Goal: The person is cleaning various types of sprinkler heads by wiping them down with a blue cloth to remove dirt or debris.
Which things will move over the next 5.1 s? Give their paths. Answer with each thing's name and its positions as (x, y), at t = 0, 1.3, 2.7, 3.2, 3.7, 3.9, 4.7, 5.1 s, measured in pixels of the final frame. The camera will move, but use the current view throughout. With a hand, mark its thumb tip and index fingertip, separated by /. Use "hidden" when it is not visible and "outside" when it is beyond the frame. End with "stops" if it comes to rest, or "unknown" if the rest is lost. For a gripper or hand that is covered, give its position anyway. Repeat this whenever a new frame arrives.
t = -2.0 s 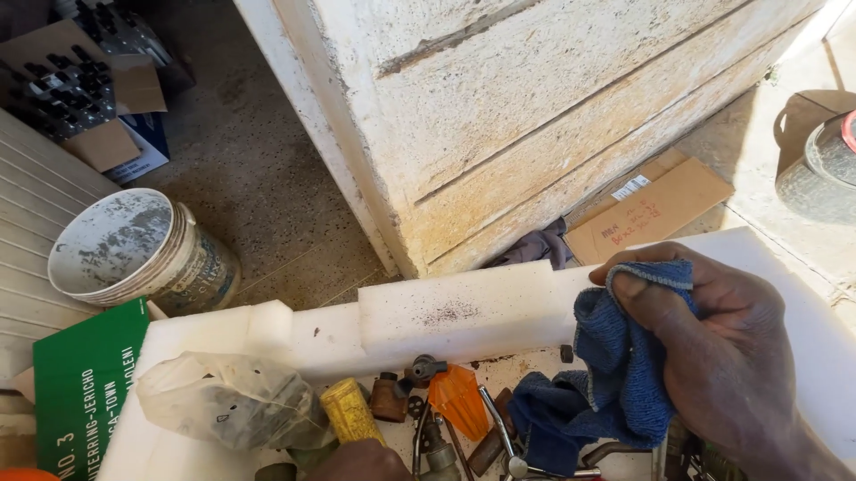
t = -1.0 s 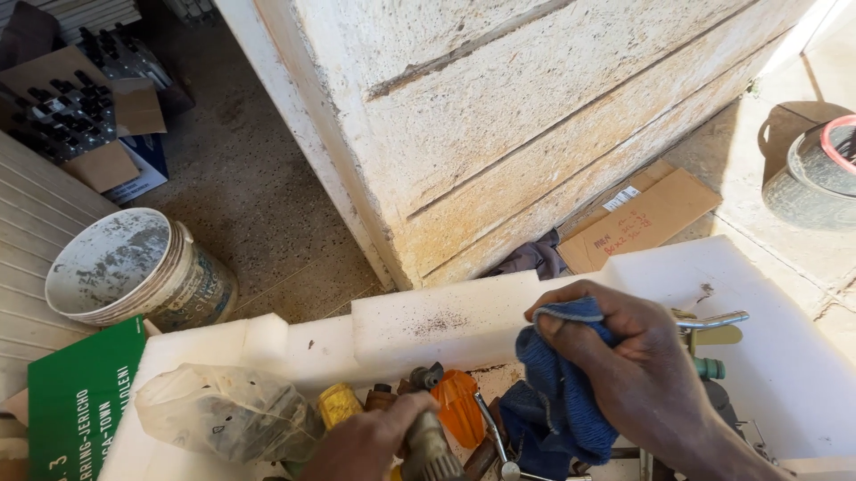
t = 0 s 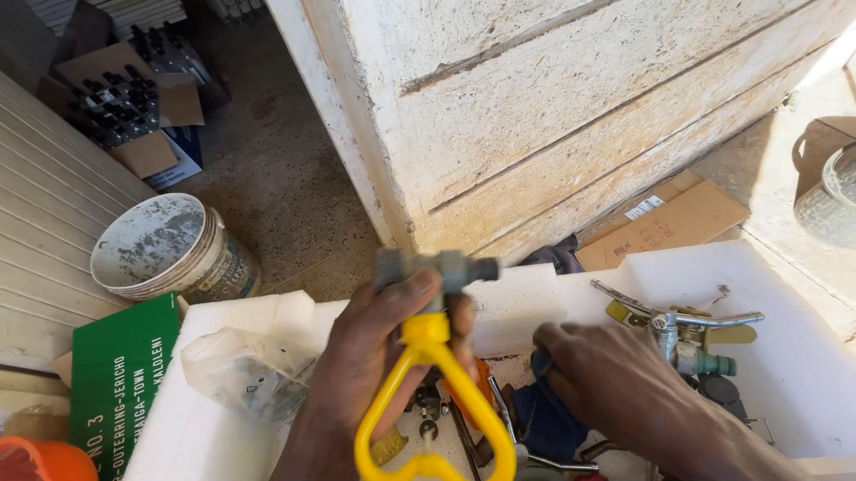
blue cloth: (546, 414) (541, 371) (522, 292) stops
sprinkler with yellow heart-shaped top: (425, 330) (369, 444) (393, 440) (405, 436) (397, 432) (397, 430) (389, 422) (378, 437)
metal valve rod with disc head: hidden hidden (519, 369) (496, 372) (473, 375) (464, 376) (456, 402) (456, 393)
left hand: (430, 281)/(462, 275) (363, 419)/(394, 437) (357, 399)/(401, 398) (384, 409)/(425, 395) (372, 413)/(393, 384) (371, 411)/(400, 383) (397, 419)/(396, 388) (353, 389)/(390, 384)
right hand: (551, 366)/(559, 368) (502, 275)/(497, 242) (491, 314)/(484, 354) unknown

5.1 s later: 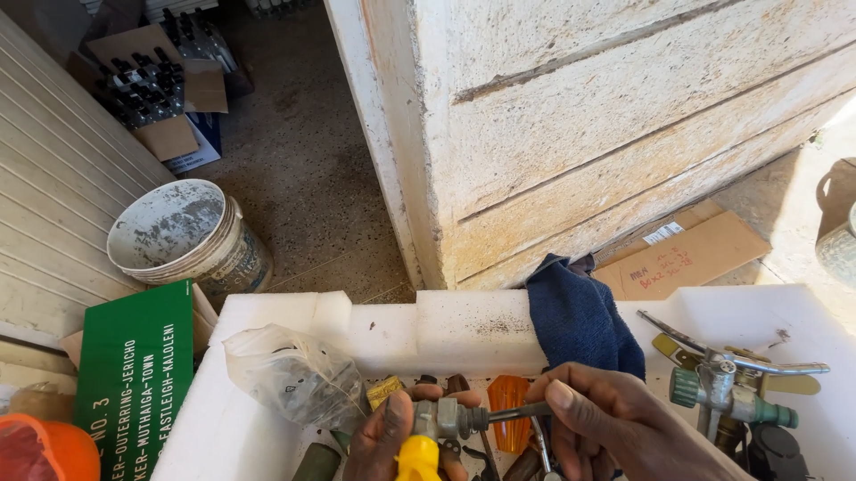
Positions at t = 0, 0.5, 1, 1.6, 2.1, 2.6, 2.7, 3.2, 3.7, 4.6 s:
sprinkler with yellow heart-shaped top: (420, 448) (438, 336) (461, 295) (471, 288) (425, 282) (444, 280) (435, 283) (424, 295) (428, 295) (436, 302)
metal valve rod with disc head: (519, 412) (537, 393) (555, 363) (569, 335) (539, 314) (563, 319) (552, 324) (541, 342) (538, 351) (542, 368)
left hand: (400, 397)/(437, 394) (435, 317)/(441, 298) (450, 264)/(472, 276) (466, 291)/(490, 291) (428, 278)/(443, 285) (437, 274)/(470, 297) (434, 272)/(472, 302) (425, 276)/(446, 290) (430, 267)/(451, 290) (437, 269)/(455, 300)
right hand: (549, 387)/(533, 421) (565, 355)/(543, 412) (568, 329)/(547, 395) (591, 339)/(575, 364) (570, 310)/(532, 294) (596, 313)/(574, 327) (583, 312)/(566, 339) (549, 354)/(544, 349) (546, 360)/(530, 356) (577, 324)/(541, 385)

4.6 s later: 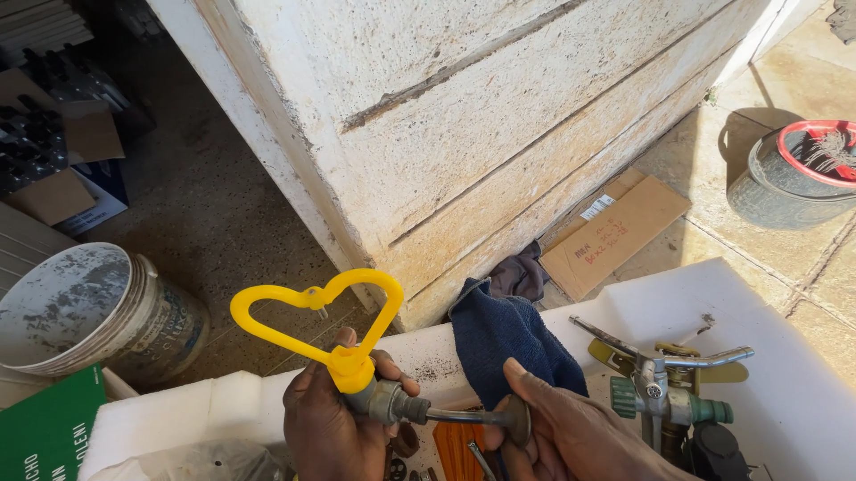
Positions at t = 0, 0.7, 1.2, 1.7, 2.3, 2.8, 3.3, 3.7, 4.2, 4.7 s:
sprinkler with yellow heart-shaped top: (350, 367) (356, 360) (356, 355) (356, 330) (353, 347) (349, 365) (354, 401) (358, 380) (340, 378) (298, 385)
metal valve rod with disc head: (479, 417) (474, 417) (484, 400) (446, 400) (465, 418) (467, 420) (476, 416) (465, 442) (461, 437) (445, 436)
left hand: (345, 329)/(373, 359) (341, 334)/(364, 353) (337, 320)/(393, 353) (318, 327)/(373, 347) (326, 345)/(368, 348) (315, 343)/(351, 343) (337, 331)/(371, 342) (344, 349)/(349, 328) (323, 347)/(332, 346) (290, 336)/(333, 366)
right hand: (508, 357)/(481, 438) (500, 378)/(474, 448) (483, 426)/(467, 366) (477, 401)/(453, 399) (508, 447)/(489, 376) (470, 457)/(450, 406) (470, 441)/(453, 400) (485, 403)/(457, 432) (477, 409)/(456, 455) (473, 474)/(445, 387)

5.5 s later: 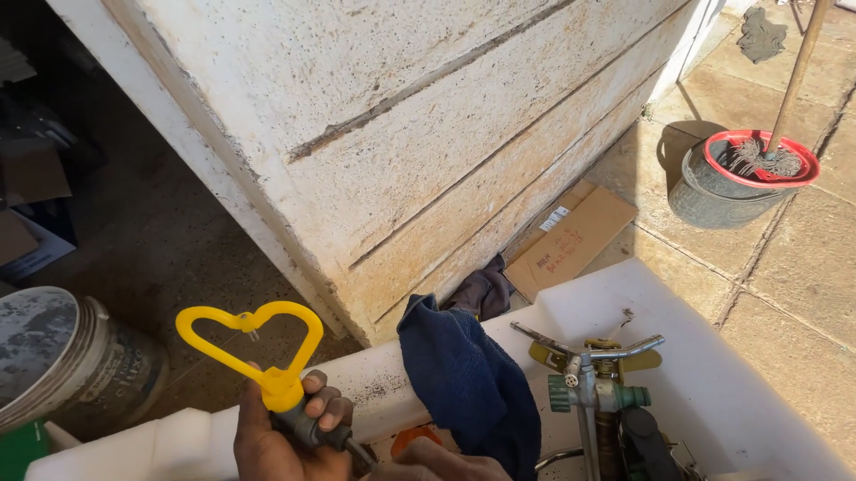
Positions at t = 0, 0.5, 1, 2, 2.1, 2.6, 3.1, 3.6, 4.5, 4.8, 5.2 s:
blue cloth: (471, 385) (471, 385) (471, 385) (471, 385) (471, 385) (418, 412) (366, 433) (365, 445) (371, 426) (406, 421) (436, 416)
sprinkler with yellow heart-shaped top: (281, 389) (273, 404) (283, 395) (280, 380) (286, 373) (296, 381) (332, 392) (342, 389) (330, 397) stops
metal valve rod with disc head: (362, 456) (373, 474) (380, 472) outside outside outside outside outside outside stops
left hand: (251, 373)/(287, 353) (251, 367)/(282, 379) (245, 368)/(289, 372) (263, 367)/(309, 349) (275, 363)/(313, 345) (294, 362)/(326, 346) (302, 364)/(354, 353) (310, 358)/(384, 346) (320, 365)/(361, 359) (315, 370)/(365, 351) (317, 359)/(374, 347)
right hand: outside/(381, 468) outside/(368, 451) (394, 474)/(386, 478) (414, 455)/(403, 392) (426, 397)/(437, 323) (433, 411)/(413, 379) (354, 451)/(353, 411) (373, 472)/(353, 420) (353, 480)/(353, 447) (380, 430)/(381, 406) (412, 404)/(400, 405)

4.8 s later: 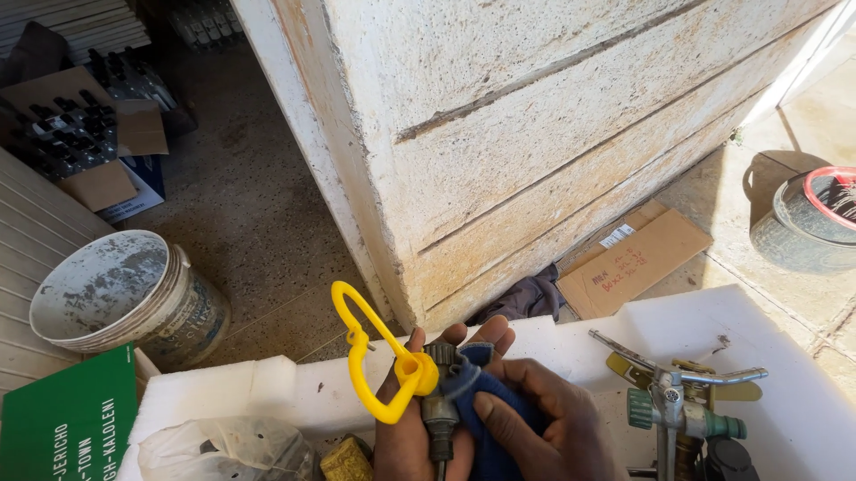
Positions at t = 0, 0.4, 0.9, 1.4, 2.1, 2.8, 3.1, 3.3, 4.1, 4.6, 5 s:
blue cloth: (488, 408) (527, 407) (535, 377) (522, 380) (491, 345) (510, 381) (548, 376) (553, 382) (536, 388) (521, 389) (514, 418)
sprinkler with yellow heart-shaped top: (416, 373) (417, 375) (450, 400) (463, 402) (389, 372) (404, 376) (397, 379) (392, 379) (420, 390) (428, 397) (359, 361)
metal valve rod with disc head: (441, 472) (438, 472) hidden hidden hidden hidden hidden hidden hidden hidden (413, 452)
left hand: (412, 343)/(458, 334) (411, 333)/(465, 332) (452, 333)/(487, 435) (452, 334)/(489, 434) (426, 365)/(401, 330) (413, 319)/(453, 388) (410, 321)/(470, 327) (406, 322)/(466, 333) (410, 325)/(454, 343) (426, 330)/(461, 345) (349, 329)/(404, 322)
right hand: (470, 410)/(468, 389) (515, 391)/(497, 390) (494, 374)/(501, 356) (492, 379)/(472, 365) (456, 368)/(436, 361) (462, 342)/(463, 359) (492, 324)/(461, 335) (483, 331)/(463, 336) (468, 357)/(466, 348) (464, 351)/(469, 347) (467, 385)/(465, 382)

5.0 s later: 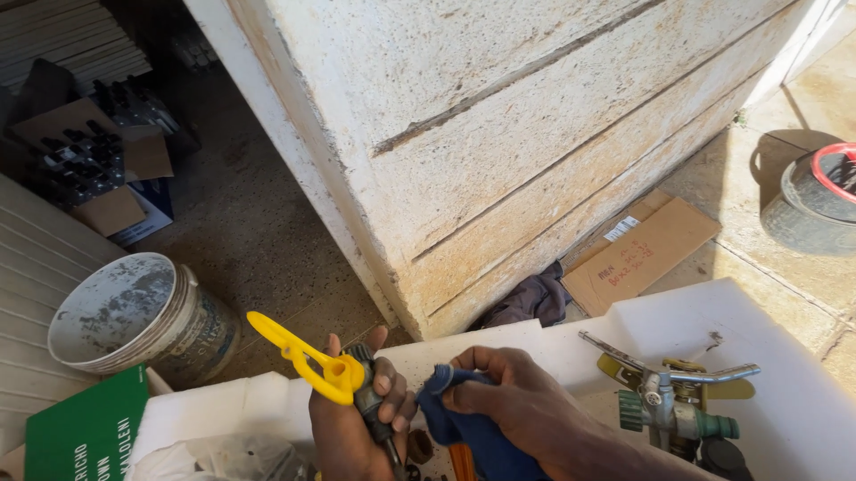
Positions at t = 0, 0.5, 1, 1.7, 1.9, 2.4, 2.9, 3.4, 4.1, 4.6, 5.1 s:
blue cloth: (475, 428) (478, 410) (537, 382) (493, 403) (459, 423) (457, 426) (461, 426) (460, 441) (463, 436) (465, 447) (466, 442)
sprinkler with yellow heart-shaped top: (341, 374) (357, 333) (410, 361) (367, 397) (383, 403) (385, 414) (389, 413) (362, 417) (370, 425) stops
metal valve rod with disc head: (397, 462) (434, 367) (503, 317) (386, 298) (386, 300) (386, 304) (382, 303) (361, 304) (366, 304) (357, 304) (359, 304)
left hand: (331, 343)/(385, 333) (323, 343)/(364, 325) (418, 370)/(471, 349) (389, 347)/(428, 323) (393, 351)/(421, 324) (391, 357)/(421, 328) (389, 357)/(418, 326) (372, 358)/(402, 326) (381, 360)/(411, 328) (373, 358)/(401, 328) (375, 360)/(403, 329)
right hand: (443, 394)/(443, 391) (448, 355)/(443, 354) (505, 269)/(485, 268) (493, 301)/(451, 316) (430, 390)/(428, 368) (420, 426)/(422, 408) (431, 418)/(428, 398) (432, 409)/(436, 372) (429, 437)/(431, 430) (414, 437)/(413, 433) (417, 432)/(414, 423)

